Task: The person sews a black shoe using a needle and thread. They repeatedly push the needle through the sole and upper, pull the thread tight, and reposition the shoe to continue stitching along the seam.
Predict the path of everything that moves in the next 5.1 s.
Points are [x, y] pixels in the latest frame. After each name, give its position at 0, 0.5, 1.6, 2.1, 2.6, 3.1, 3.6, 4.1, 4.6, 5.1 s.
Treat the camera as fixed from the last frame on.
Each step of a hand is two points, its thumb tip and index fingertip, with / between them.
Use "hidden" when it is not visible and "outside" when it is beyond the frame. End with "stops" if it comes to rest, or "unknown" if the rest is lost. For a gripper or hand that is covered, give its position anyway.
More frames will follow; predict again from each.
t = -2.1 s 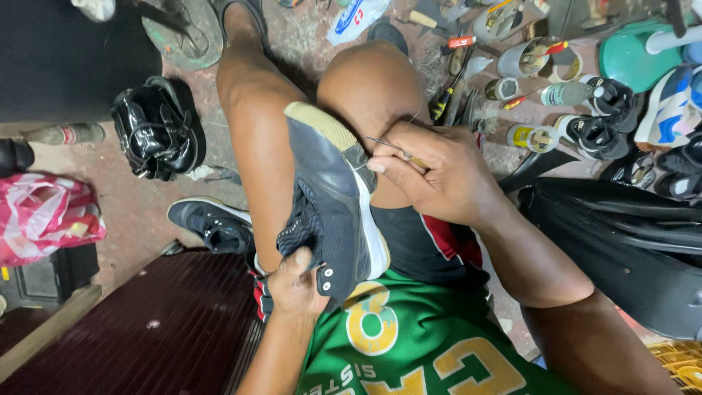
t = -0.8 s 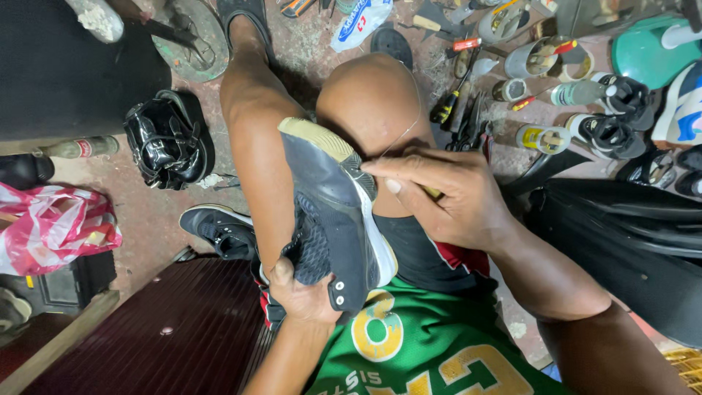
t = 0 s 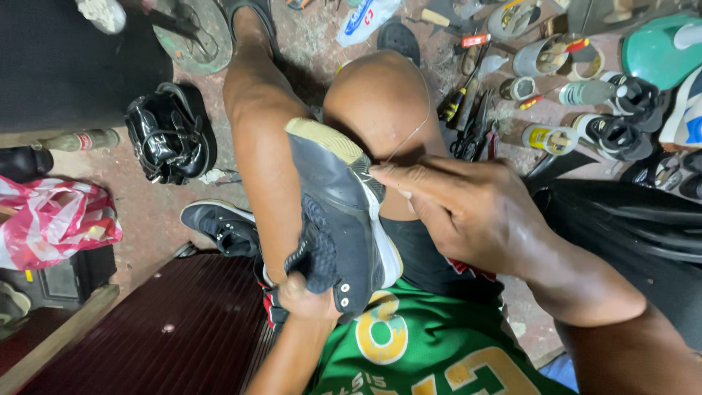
black sneaker with white and tan sole: [341, 219] [345, 214] [336, 213] [328, 216] [332, 218] [289, 228] [329, 241] [347, 219] [338, 213] [371, 210]
stitching awl with brass-colored handle: hidden hidden hidden [399, 176] [498, 214] stops
white sewing thread: [408, 137] [416, 129] [270, 272] [270, 272] [270, 272] [288, 290] [236, 306] [284, 284] [377, 202] [449, 138]
left hand: [295, 277]/[336, 222] [356, 286]/[357, 260] [369, 278]/[372, 256] [340, 315]/[347, 275] [316, 287]/[286, 264] [264, 326]/[267, 331] [192, 329]/[149, 324] [262, 307]/[253, 307] [322, 280]/[333, 277] [371, 248]/[373, 229]
right hand: [410, 191]/[381, 168] [409, 179]/[386, 163] [378, 167]/[382, 166] [380, 174]/[385, 166] [362, 220]/[364, 183] [285, 272]/[284, 261] [330, 226]/[341, 223] [354, 207]/[357, 202] [335, 236]/[338, 227] [344, 297]/[347, 282]

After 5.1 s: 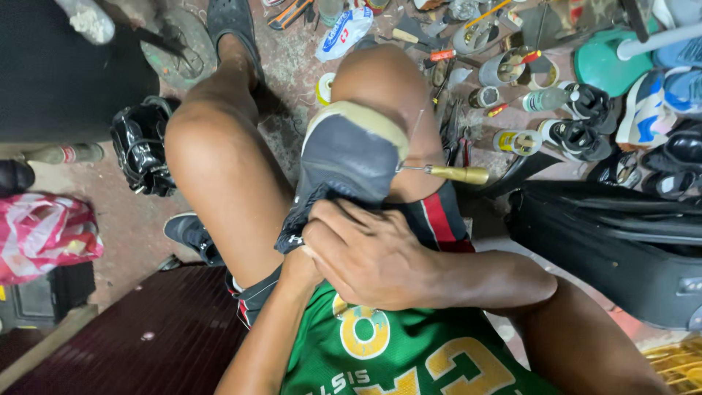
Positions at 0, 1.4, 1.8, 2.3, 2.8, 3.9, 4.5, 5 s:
black sneaker with white and tan sole: [340, 181] [324, 187] [320, 176] [323, 194] [325, 193] [356, 211] [318, 168] [259, 197]
stitching awl with brass-colored handle: [450, 172] [439, 165] [421, 148] hidden hidden hidden hidden hidden
white sewing thread: [415, 126] [427, 135] [403, 147] [399, 139] [395, 131] [395, 122] [376, 167] [377, 124]
left hand: [348, 231]/[349, 214] [312, 188]/[324, 180] [303, 183]/[319, 175] [306, 205]/[322, 193] [301, 209]/[319, 197] [378, 143]/[379, 126] [387, 182]/[375, 91] [347, 186]/[292, 67]
right hand: [315, 257]/[316, 241] [445, 173]/[438, 164] [432, 159]/[426, 146] [399, 158]/[391, 144] [394, 138]/[425, 110] [404, 178]/[403, 153] [386, 176]/[396, 170] [557, 8]/[573, 3]

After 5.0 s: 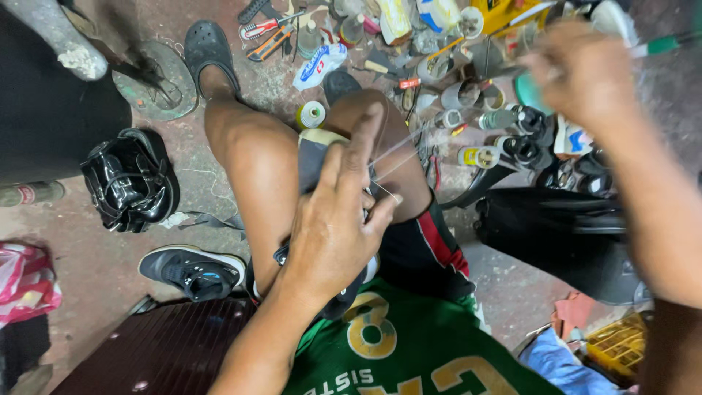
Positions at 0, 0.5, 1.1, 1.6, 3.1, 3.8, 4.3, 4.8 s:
black sneaker with white and tan sole: [329, 214] [323, 197] [381, 204] [349, 197] [336, 200] [337, 202] stops
stitching awl with brass-colored handle: hidden hidden hidden [414, 148] [421, 159] [444, 145] [402, 142] hidden
white sewing thread: [400, 148] [396, 161] [388, 161] [382, 161] [395, 175] [396, 157] [371, 148] hidden
left hand: [395, 200]/[370, 108] [392, 179]/[367, 82] [365, 177]/[366, 115] [311, 275]/[309, 287] [331, 246]/[335, 240] [327, 255]/[333, 246] [333, 254]/[330, 246] [329, 275]/[316, 299]
right hand: [525, 57]/[536, 54] [659, 30]/outside [413, 154]/[398, 133] [374, 184]/[379, 120] [400, 198]/[395, 107] [420, 151]/[427, 156] [379, 145]/[388, 154] [342, 143]/[360, 156]

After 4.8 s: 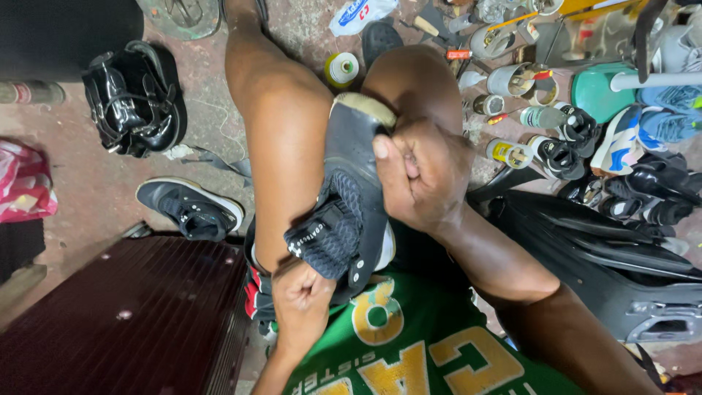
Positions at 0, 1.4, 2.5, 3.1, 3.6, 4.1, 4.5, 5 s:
black sneaker with white and tan sole: [351, 200] [353, 196] [347, 196] [320, 240] [316, 239] [367, 223] [363, 217] [364, 216]
stitching awl with brass-colored handle: hidden hidden [452, 154] [421, 197] [419, 203] [476, 188] [478, 203] [517, 227]
white sewing thread: hidden [401, 143] [404, 158] [371, 203] [370, 205] [443, 203] [434, 195] [442, 208]
left hand: [329, 267]/[311, 289] [322, 263]/[328, 269] [243, 195]/[311, 156] [182, 241]/[311, 201] [194, 238]/[306, 199] [270, 202]/[344, 168] [273, 186]/[351, 174] [278, 186]/[355, 179]
right hand: [380, 139]/[397, 157] [403, 82]/[411, 112] [414, 165]/[425, 154] [387, 208]/[396, 208] [388, 211]/[398, 209] [465, 201]/[459, 204] [461, 219]/[460, 213] [487, 238]/[478, 241]

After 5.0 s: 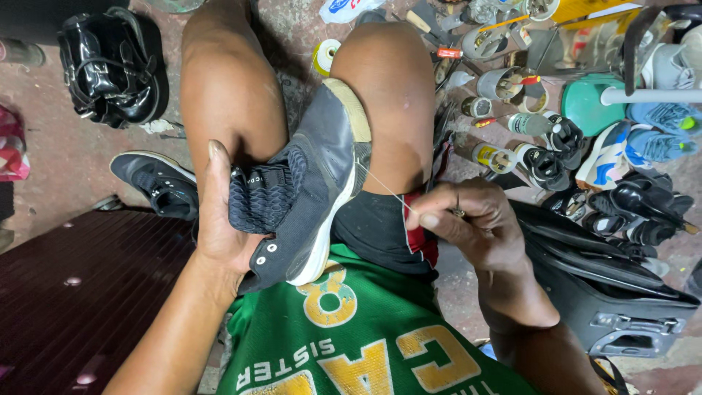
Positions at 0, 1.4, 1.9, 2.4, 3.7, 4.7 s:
black sneaker with white and tan sole: [306, 189] [299, 182] [298, 187] [296, 188] [293, 178] [303, 173]
stitching awl with brass-colored handle: [457, 208] hidden hidden hidden [426, 175] [409, 176]
white sewing thread: [384, 184] [380, 162] [396, 163] [405, 164] [386, 145] [388, 110]
left hand: [207, 143]/[303, 151] [208, 144]/[286, 141] [205, 147]/[283, 138] [196, 177]/[261, 157] [278, 264]/[281, 220] [301, 238]/[290, 207]
right hand: [426, 218]/[418, 222] [421, 180]/[415, 184] unknown

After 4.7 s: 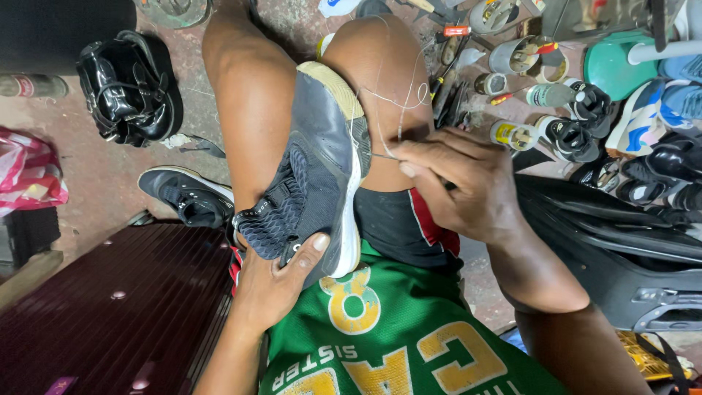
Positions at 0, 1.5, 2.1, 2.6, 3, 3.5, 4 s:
stitching awl with brass-colored handle: [422, 170] [423, 158] hidden hidden hidden hidden [612, 27]
white sewing thread: [395, 104] [388, 106] [479, 98] [472, 131] [452, 148] [407, 139] [398, 145]
left hand: [321, 240]/[308, 211] [321, 240]/[311, 212] [318, 242]/[305, 213] [315, 241]/[304, 211] [313, 244]/[303, 211] [251, 251]/[251, 241] [251, 248]/[243, 257]
right hand: [409, 164]/[398, 148] [395, 161]/[386, 157] [688, 44]/[671, 35] outside [700, 94]/outside [653, 107]/[672, 102] [606, 46]/[601, 28]

